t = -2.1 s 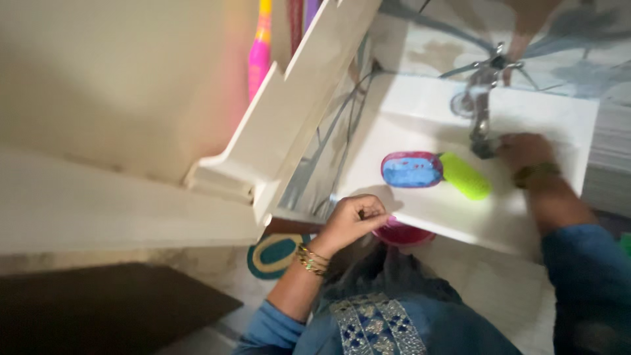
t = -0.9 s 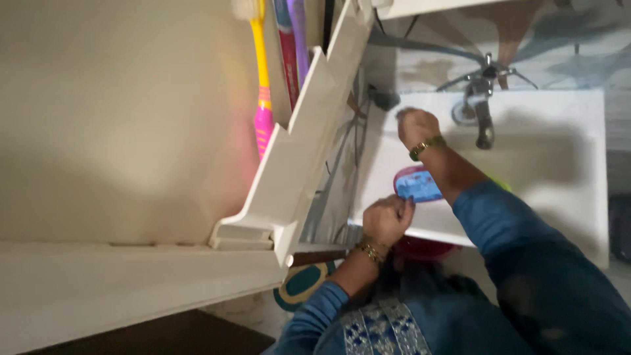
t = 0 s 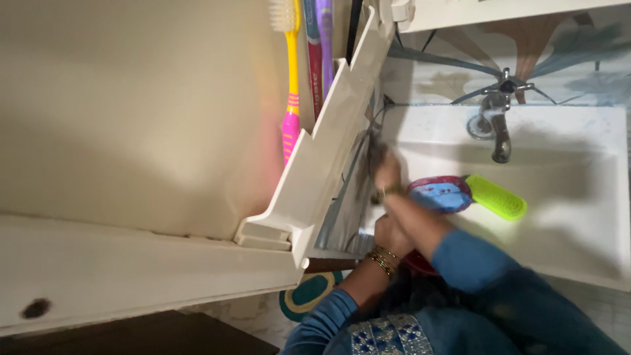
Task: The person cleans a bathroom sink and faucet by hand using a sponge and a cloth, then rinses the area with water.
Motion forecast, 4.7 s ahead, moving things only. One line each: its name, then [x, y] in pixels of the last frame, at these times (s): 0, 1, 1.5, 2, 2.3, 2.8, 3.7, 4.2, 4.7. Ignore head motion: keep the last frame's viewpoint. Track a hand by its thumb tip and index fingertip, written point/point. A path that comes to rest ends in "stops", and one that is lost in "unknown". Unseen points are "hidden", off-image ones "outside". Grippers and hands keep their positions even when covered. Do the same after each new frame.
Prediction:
dark gray scrub pad: [376, 150] [369, 147] [371, 121] [369, 153] [372, 164] [380, 84] [496, 61] [454, 59] [437, 63]
left hand: [422, 222]/[413, 224] [429, 234]/[420, 232] [429, 234]/[421, 231] [428, 231]/[418, 235] [427, 233]/[417, 233] [422, 234]/[410, 233] [427, 228]/[420, 237] stops
right hand: [379, 153]/[377, 152] [362, 154]/[366, 143] [360, 132]/[365, 116] [355, 166]/[367, 152] [361, 159]/[369, 144] [373, 90]/[376, 80] [447, 67]/[474, 71] [424, 79]/[435, 87] [409, 95]/[422, 73]

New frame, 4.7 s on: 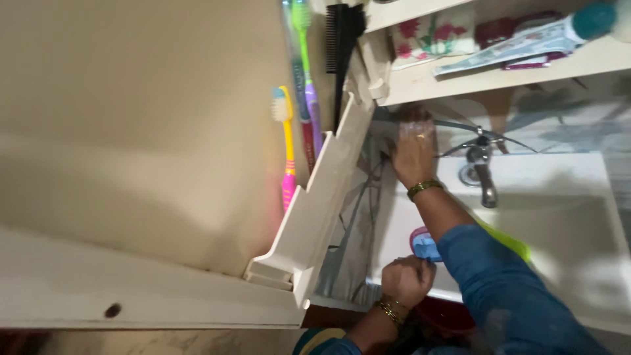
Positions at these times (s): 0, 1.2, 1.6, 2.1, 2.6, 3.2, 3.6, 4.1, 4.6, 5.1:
dark gray scrub pad: [415, 113] [469, 131] [427, 119] [409, 151] [464, 139] [384, 138] [377, 156] [400, 148] [424, 155] [428, 159]
left hand: [428, 261]/[422, 270] [423, 265]/[418, 269] [416, 272]/[413, 272] [430, 270]/[418, 270] [435, 268]/[421, 269] [428, 271]/[424, 267] [431, 272]/[419, 272] [429, 266]/[418, 270] [434, 272]/[422, 273] [430, 274]/[421, 273]
right hand: [395, 142]/[404, 122] [420, 134]/[447, 131] [412, 128]/[426, 122] [390, 149]/[389, 149] [427, 144]/[465, 137] [386, 141]/[385, 134] [369, 160]/[369, 153] [398, 164]/[401, 157] [402, 163]/[417, 147] [399, 155]/[414, 149]

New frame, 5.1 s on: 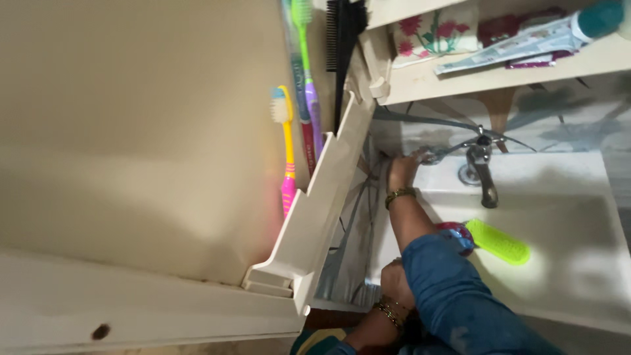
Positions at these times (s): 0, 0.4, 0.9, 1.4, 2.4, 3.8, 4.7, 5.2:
dark gray scrub pad: [428, 156] [414, 145] [430, 146] [434, 147] [519, 113] [508, 150] [497, 148] [523, 149]
left hand: [431, 272]/[422, 272] [430, 270]/[415, 270] [424, 269]/[412, 267] [410, 269]/[409, 265] [424, 264]/[415, 273] [424, 261]/[417, 266] [420, 256]/[414, 263] [425, 260]/[420, 264]
right hand: [399, 152]/[414, 146] [382, 159]/[404, 139] [397, 156]/[423, 140] [403, 160]/[424, 145] [537, 108]/[528, 105] [493, 147]/[501, 146] [484, 145]/[503, 139] [498, 146]/[531, 149]

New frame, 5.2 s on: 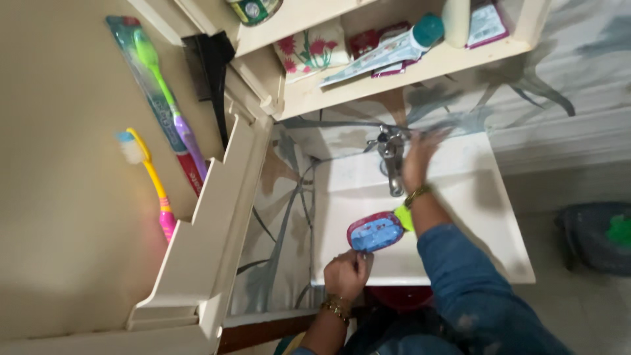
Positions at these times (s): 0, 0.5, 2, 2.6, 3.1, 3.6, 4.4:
dark gray scrub pad: [439, 131] [473, 123] [447, 89] [469, 82] [446, 86] [458, 101] [474, 119]
right hand: [416, 133]/[448, 129] [445, 115]/[466, 120] [419, 106]/[452, 91] [421, 112]/[420, 101] [426, 87]/[440, 79] [364, 92]/[364, 72] [447, 124]/[476, 116]

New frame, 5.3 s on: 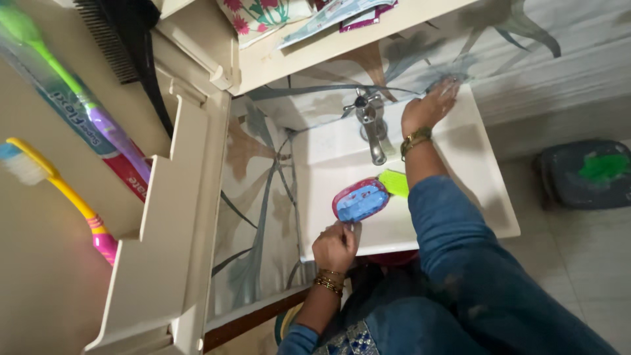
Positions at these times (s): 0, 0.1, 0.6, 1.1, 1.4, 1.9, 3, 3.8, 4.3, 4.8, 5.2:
dark gray scrub pad: [447, 82] [430, 88] [448, 81] [428, 89] [439, 86] [406, 113] [442, 121] [459, 194] [484, 201] [460, 152] [411, 232]
left hand: [347, 227]/[346, 230] [347, 227]/[346, 231] [348, 224]/[347, 228] [348, 225]/[345, 231] [349, 225]/[346, 232] [351, 229]/[349, 236] [348, 225]/[346, 232] [352, 225]/[349, 234] [352, 225]/[350, 233] [355, 226]/[354, 232] [330, 238]/[338, 233]
right hand: [423, 100]/[451, 79] [407, 105]/[436, 83] [418, 92]/[448, 75] [398, 110]/[423, 87] [401, 100]/[429, 85] [408, 123]/[411, 103] [458, 132]/[446, 116] [466, 206]/[453, 192] [496, 219]/[473, 201] [490, 176]/[479, 154] [416, 249]/[409, 235]

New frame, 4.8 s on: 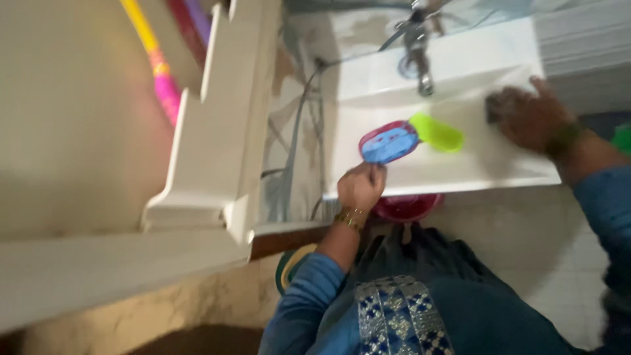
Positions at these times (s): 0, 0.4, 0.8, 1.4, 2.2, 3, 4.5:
dark gray scrub pad: [495, 108] [439, 178] [330, 181] [328, 179] hidden hidden hidden
left hand: [382, 167]/[379, 176] [360, 173]/[367, 171] [320, 254]/[322, 231] [306, 255]/[306, 240] [326, 215]/[326, 208] [327, 209]/[320, 192] [342, 235]/[328, 210]
right hand: [523, 134]/[515, 112] [442, 194]/[436, 181] [335, 198]/[330, 178] [319, 203]/[322, 181] [298, 98]/[299, 73] [290, 131]/[283, 107] [284, 157]/[283, 124]

